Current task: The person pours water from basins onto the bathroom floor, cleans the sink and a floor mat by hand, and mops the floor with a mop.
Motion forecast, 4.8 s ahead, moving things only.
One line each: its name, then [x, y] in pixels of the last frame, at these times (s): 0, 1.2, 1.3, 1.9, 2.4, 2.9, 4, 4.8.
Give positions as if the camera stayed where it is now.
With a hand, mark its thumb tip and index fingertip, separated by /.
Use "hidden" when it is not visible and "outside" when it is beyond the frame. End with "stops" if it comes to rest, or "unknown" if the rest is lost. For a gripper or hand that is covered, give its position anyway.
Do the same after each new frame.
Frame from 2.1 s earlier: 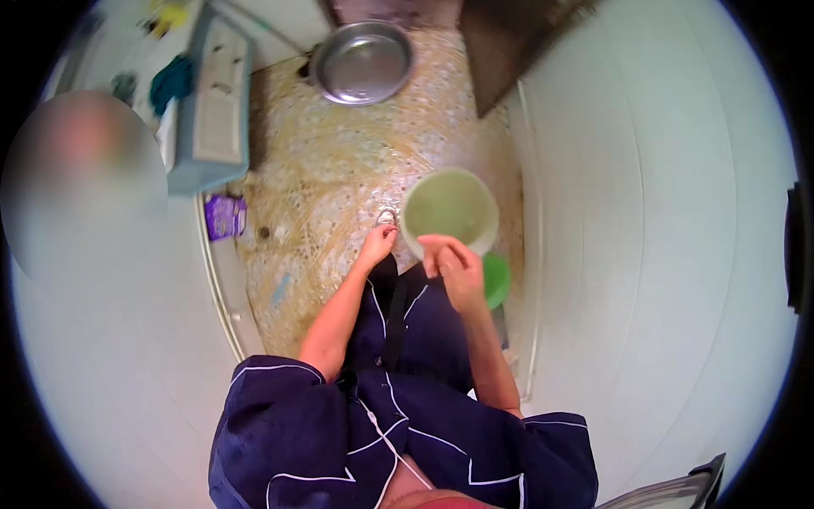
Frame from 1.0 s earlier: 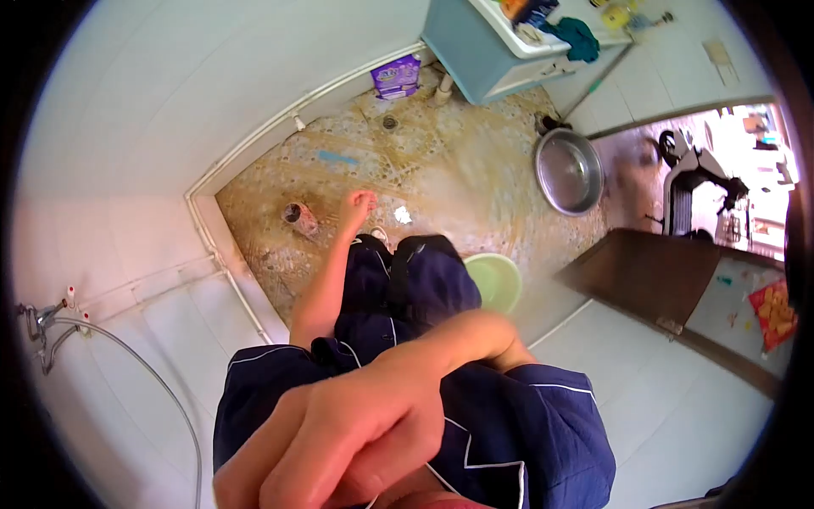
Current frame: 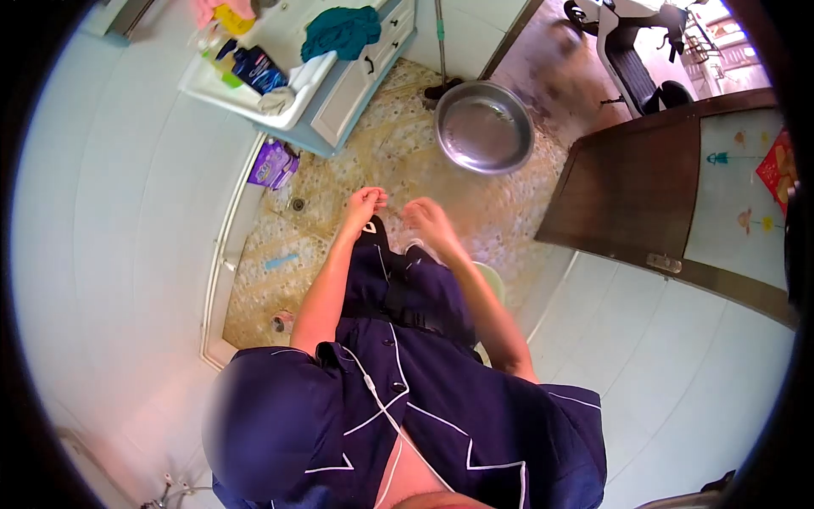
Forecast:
left hand: [376, 190]/[383, 190] [452, 68]/[456, 73] [481, 66]/[483, 72] [551, 59]/[551, 65] [565, 43]/[566, 48] [543, 40]/[543, 43] [498, 269]/[492, 265] [475, 275]/[471, 265]
right hand: [414, 208]/[407, 210] [522, 91]/[516, 93] [541, 104]/[534, 105] [589, 96]/[583, 97] [622, 83]/[616, 83] [583, 53]/[581, 57] [449, 213]/[454, 212] [438, 281]/[438, 276]

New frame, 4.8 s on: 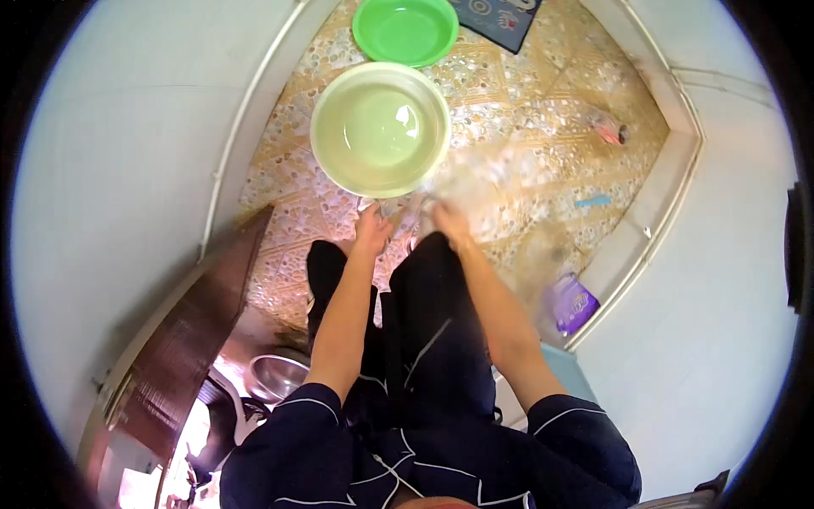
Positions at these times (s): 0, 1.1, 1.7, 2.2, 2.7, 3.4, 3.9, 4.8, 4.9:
pale green plastic basin: [380, 130] [321, 275] [309, 396] [292, 407] [290, 394] [299, 380] [299, 380] hidden hidden
left hand: [373, 202]/[376, 209] [322, 365]/[318, 356] [350, 449]/[351, 442] [314, 450]/[315, 446] [297, 437]/[298, 433] [288, 424]/[293, 419] [295, 465]/[293, 460] [390, 446]/[390, 439] [397, 435]/[394, 429]
right hand: [437, 202]/[433, 204] [395, 280]/[401, 271] [291, 422]/[292, 415] [263, 438]/[265, 435] [264, 429]/[261, 416] [267, 435]/[271, 429] [281, 469]/[284, 465] outside unknown

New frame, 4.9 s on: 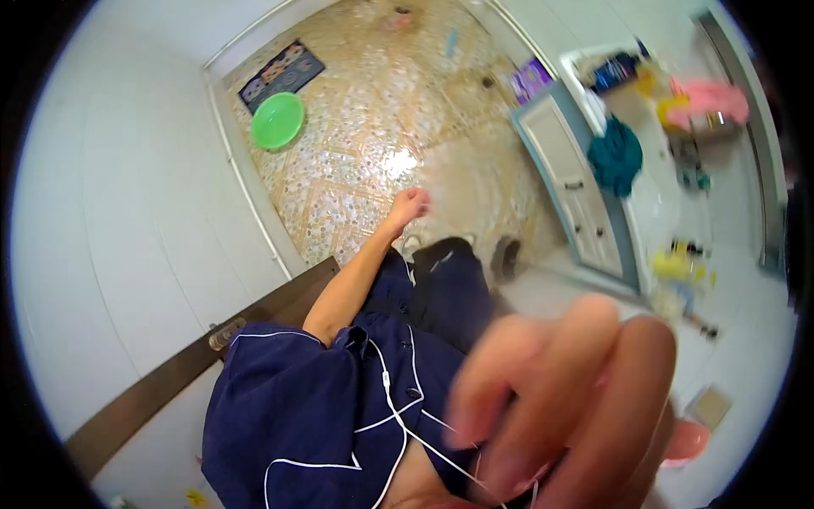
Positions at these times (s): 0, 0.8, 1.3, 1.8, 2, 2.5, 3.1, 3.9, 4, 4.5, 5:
bright green plastic basin: [277, 121] [277, 121] [277, 121] [277, 121] [277, 121] [278, 118] [312, 59] [386, 5] outside [435, 7] [442, 16]
left hand: [426, 192]/[431, 198] [297, 164]/[306, 162] [252, 136]/[259, 137] [258, 137]/[262, 140] [272, 138]/[275, 142] [272, 132]/[272, 135] [282, 68]/[284, 68] outside/[358, 3] outside outside [420, 7]/[420, 7]
right hand: [677, 451]/[613, 475] outside [273, 87]/[274, 95] [290, 96]/[294, 100] [298, 107]/[304, 106] [286, 110]/[290, 109] [334, 59]/[341, 62] [395, 7]/[394, 12] [399, 3]/[398, 9] [439, 12]/[442, 17] [442, 19]/[450, 23]

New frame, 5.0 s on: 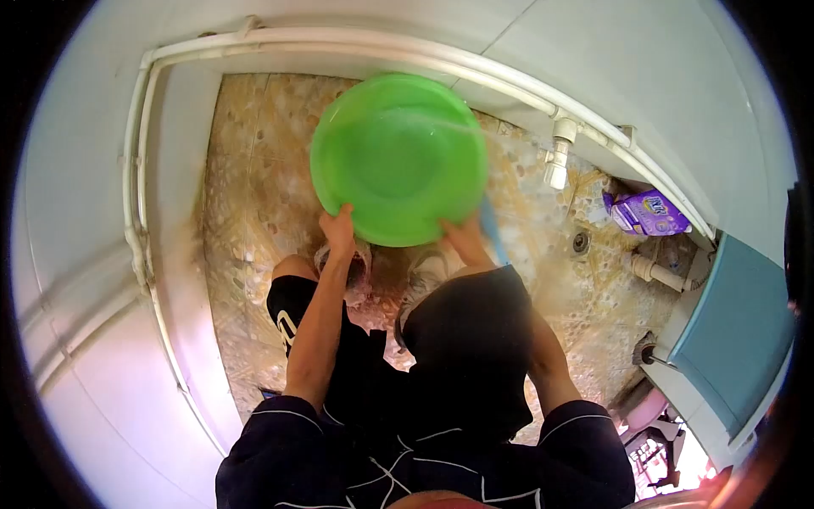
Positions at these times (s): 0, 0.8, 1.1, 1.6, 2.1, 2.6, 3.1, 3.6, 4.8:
bright green plastic basin: [398, 160] [372, 158] [368, 160] [384, 166] [383, 171] [362, 170] [387, 185] [369, 180] [376, 189]
left hand: [349, 204]/[344, 198] [324, 203]/[320, 191] [319, 200]/[320, 197] [333, 215]/[333, 207] [334, 215]/[336, 211] [320, 221]/[320, 214] [339, 228]/[342, 226] [323, 221]/[326, 220] [330, 230]/[331, 227]
right hand: [444, 215]/[459, 197] [560, 174]/[542, 183] [549, 186]/[527, 187] [343, 210]/[334, 186] [352, 213]/[341, 192] [379, 162]/[372, 142] [404, 159]/[401, 138] [418, 161]/[409, 140] [418, 167]/[399, 143]

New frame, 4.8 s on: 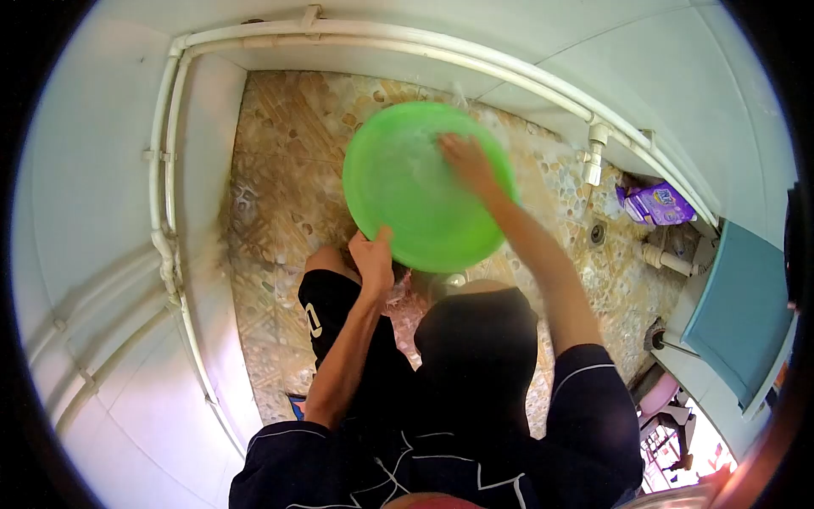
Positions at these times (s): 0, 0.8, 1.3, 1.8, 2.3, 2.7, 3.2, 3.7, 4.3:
bright green plastic basin: [430, 186] [404, 154] [427, 154] [428, 161] [451, 160] [448, 161] [448, 161] [448, 161] [441, 164]
left hand: [387, 226]/[387, 223] [369, 215]/[356, 203] [371, 202]/[368, 195] [386, 198]/[384, 195] [401, 184]/[394, 172] [441, 114]/[464, 110] [427, 172]/[433, 151] [413, 225]/[408, 219] [377, 182]/[357, 173]
right hand: [455, 165]/[438, 142] [471, 190]/[484, 175] [481, 205]/[482, 198] [478, 204]/[481, 196] [514, 181]/[527, 174] [480, 130]/[474, 122] [449, 190]/[444, 194] [439, 216]/[433, 207] [593, 166]/[582, 172]

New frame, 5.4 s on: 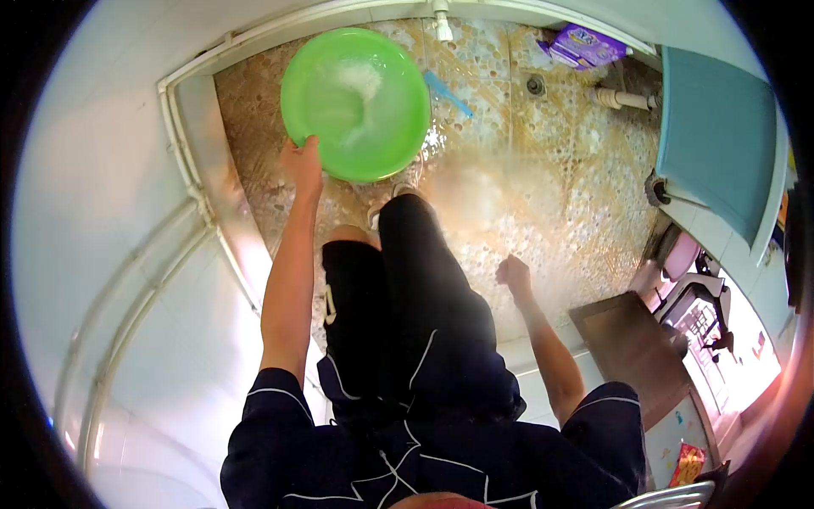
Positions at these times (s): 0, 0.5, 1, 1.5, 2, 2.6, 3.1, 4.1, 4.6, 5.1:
bright green plastic basin: [355, 104] [444, 172] [581, 198] [608, 226] [528, 308] [591, 323] [655, 326] [709, 321] [715, 307] [717, 303]
left hand: [314, 137]/[311, 130] [398, 182]/[391, 177] [563, 188]/[549, 194] [560, 233]/[544, 234] [485, 297]/[481, 285] [578, 303]/[576, 302] [657, 310]/[653, 306] [714, 309]/[713, 308] [719, 297]/[718, 295] [719, 297]/[717, 296]
right hand: [511, 255]/[501, 267] [557, 336]/[543, 342] [577, 348]/[566, 354] [597, 370]/[596, 365] outside outside outside [695, 380]/[695, 377] [705, 352]/[705, 349] [712, 344]/[712, 342]

